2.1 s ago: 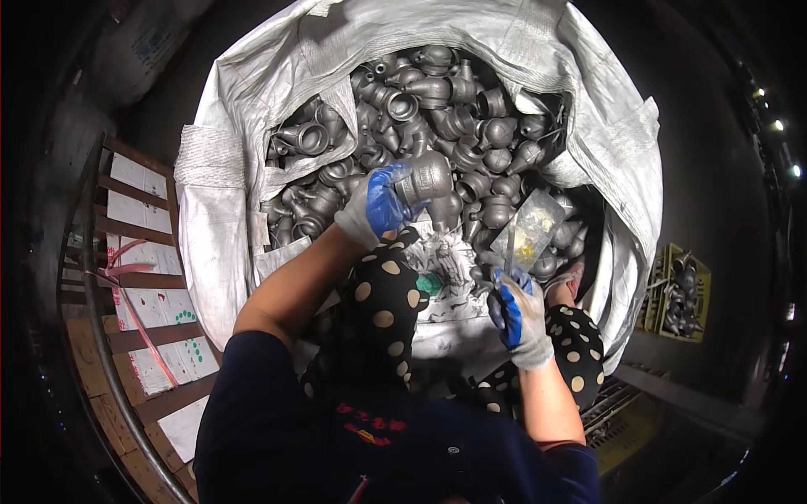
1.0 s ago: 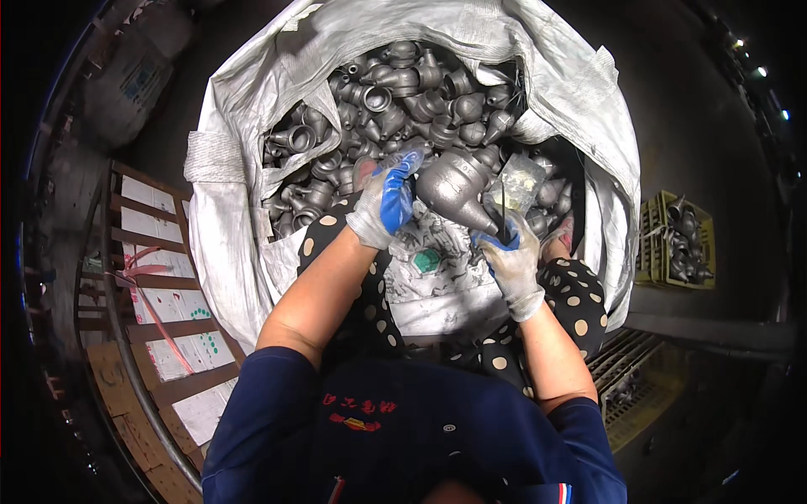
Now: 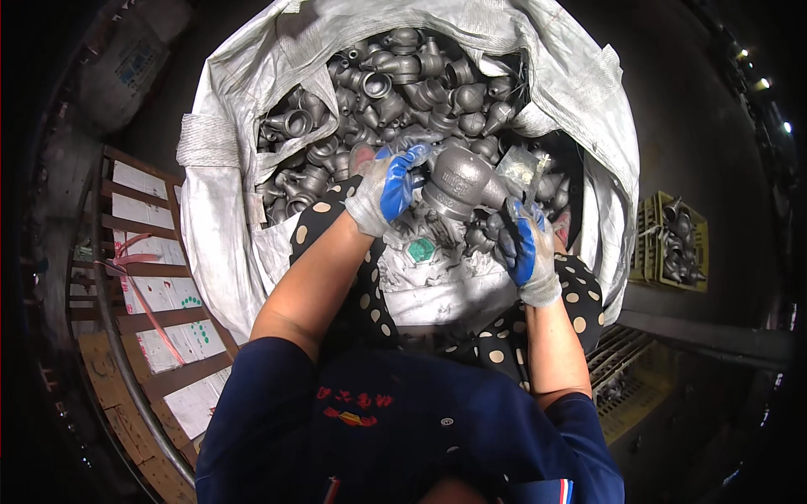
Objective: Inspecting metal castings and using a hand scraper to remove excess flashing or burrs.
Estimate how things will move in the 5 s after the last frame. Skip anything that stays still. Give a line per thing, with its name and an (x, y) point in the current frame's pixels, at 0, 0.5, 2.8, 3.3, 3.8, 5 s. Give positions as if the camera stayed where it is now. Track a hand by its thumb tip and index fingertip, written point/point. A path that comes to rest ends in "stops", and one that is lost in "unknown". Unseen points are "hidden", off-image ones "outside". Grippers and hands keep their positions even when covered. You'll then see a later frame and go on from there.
grey metal casting with spouts: hidden hidden hidden (302, 189) (356, 151) (449, 208)
thin metal hand scraper: (530, 197) (529, 201) (499, 214) (485, 216) (490, 205) (495, 208)
left hand: (424, 146)/(440, 141) (427, 176)/(439, 157) (317, 187)/(323, 187) (304, 207)/(304, 208) (356, 166)/(355, 147) (454, 191)/(454, 152)
right hand: (512, 207)/(503, 194) (514, 210)/(505, 207) (493, 253)/(483, 232) (481, 264)/(476, 236) (483, 220)/(469, 221) (477, 223)/(482, 205)

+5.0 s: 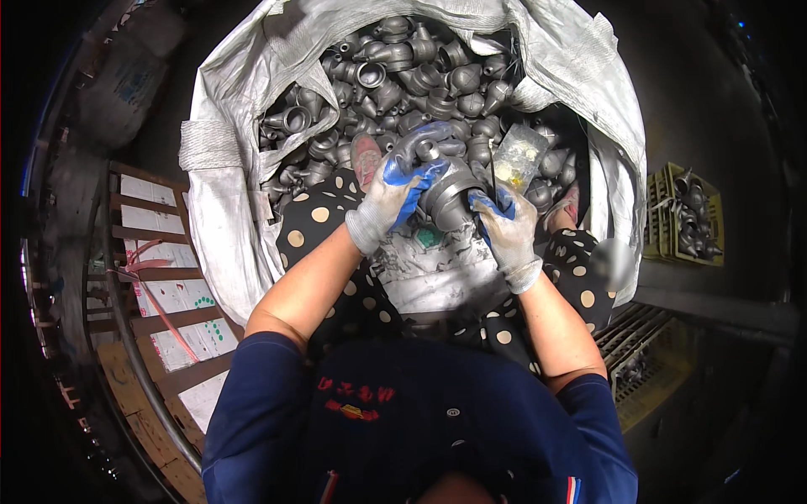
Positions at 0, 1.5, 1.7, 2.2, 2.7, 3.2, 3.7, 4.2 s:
grey metal casting with spouts: (445, 186) (442, 158) (451, 155) (455, 163) (435, 168) (423, 169) stops
thin metal hand scraper: (493, 184) (508, 164) (514, 163) (516, 167) (525, 161) (471, 176) stops
left hand: (447, 168)/(446, 130) (398, 139)/(411, 131) (408, 146)/(409, 139) (418, 155)/(414, 113) (439, 209)/(449, 173) (431, 192)/(441, 158) (428, 186)/(419, 138) (427, 190)/(435, 155)
right hand: (476, 200)/(480, 182) (497, 180)/(488, 175) (506, 181)/(499, 181) (510, 185)/(496, 175) (513, 178)/(507, 165) (486, 207)/(481, 178) (497, 205)/(489, 179) (493, 212)/(480, 180)

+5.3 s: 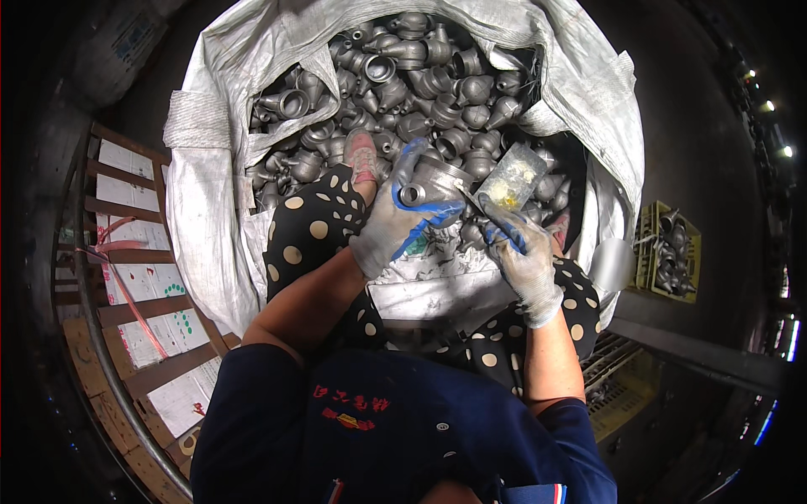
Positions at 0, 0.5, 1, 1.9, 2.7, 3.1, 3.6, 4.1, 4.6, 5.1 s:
grey metal casting with spouts: (436, 188) (437, 190) (436, 189) (448, 198) (453, 208) (457, 211) (458, 204) (442, 191) (457, 184) (466, 193)
thin metal hand scraper: (475, 203) (480, 200) (483, 204) (518, 205) (509, 197) (499, 197) (520, 198) (504, 213) (518, 208) (533, 198)
left hand: (446, 208)/(428, 143) (446, 208)/(438, 153) (450, 220)/(442, 153) (452, 219)/(441, 156) (458, 230)/(456, 166) (468, 230)/(455, 169) (438, 196)/(459, 194) (435, 145)/(469, 141) (421, 145)/(450, 140) (436, 154)/(462, 158)
right hand: (494, 233)/(489, 207) (501, 232)/(497, 209) (501, 233)/(496, 214) (499, 229)/(508, 194) (486, 216)/(477, 197) (474, 212)/(468, 196) (507, 213)/(500, 203) (475, 233)/(479, 206) (508, 215)/(495, 221) (526, 213)/(511, 215)

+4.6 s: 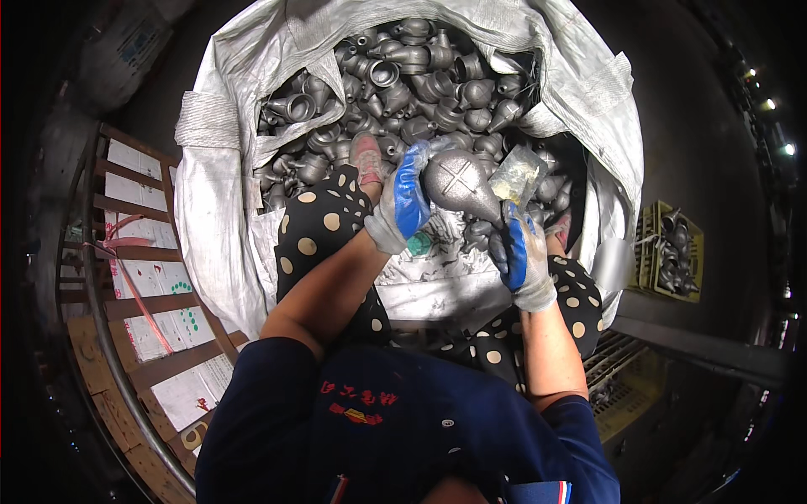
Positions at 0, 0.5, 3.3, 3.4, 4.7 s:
thin metal hand scraper: (518, 204) (533, 195) (519, 171) (524, 173) (515, 182)
left hand: (424, 145)/(452, 140) (438, 153)/(464, 158) (447, 185)/(453, 169) (453, 193)/(460, 178) (457, 157)/(470, 147)
right hand: (508, 210)/(497, 217) (526, 209)/(512, 212) (497, 186)/(494, 174) (501, 188)/(499, 178) (500, 198)/(492, 188)

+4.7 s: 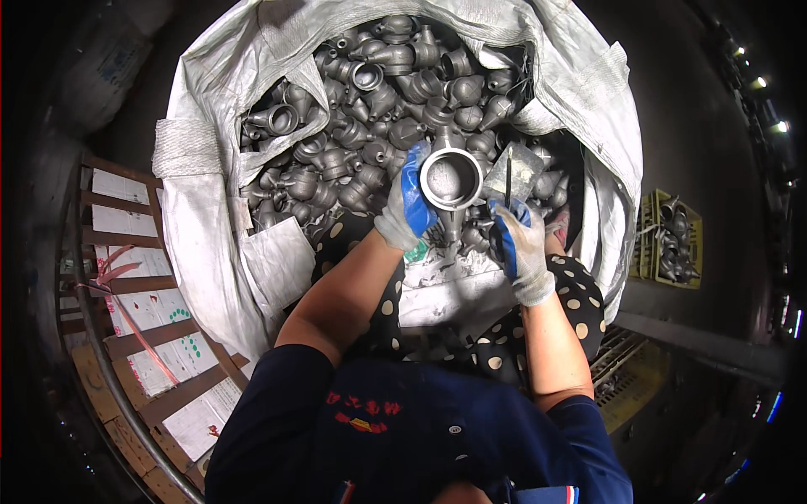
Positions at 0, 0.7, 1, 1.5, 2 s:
grey metal casting with spouts: (450, 180) (434, 163) (451, 165) (458, 171) (468, 172)
thin metal hand scraper: (508, 189) (483, 204) (503, 199) (517, 197) (527, 196)
left hand: (446, 169)/(459, 156) (408, 139)/(440, 135) (425, 143)/(451, 135) (427, 144)/(451, 141) (427, 146)/(445, 142)
right hand: (494, 207)/(485, 196) (470, 219)/(467, 202) (483, 222)/(480, 201) (493, 220)/(495, 195) (516, 209)/(506, 194)

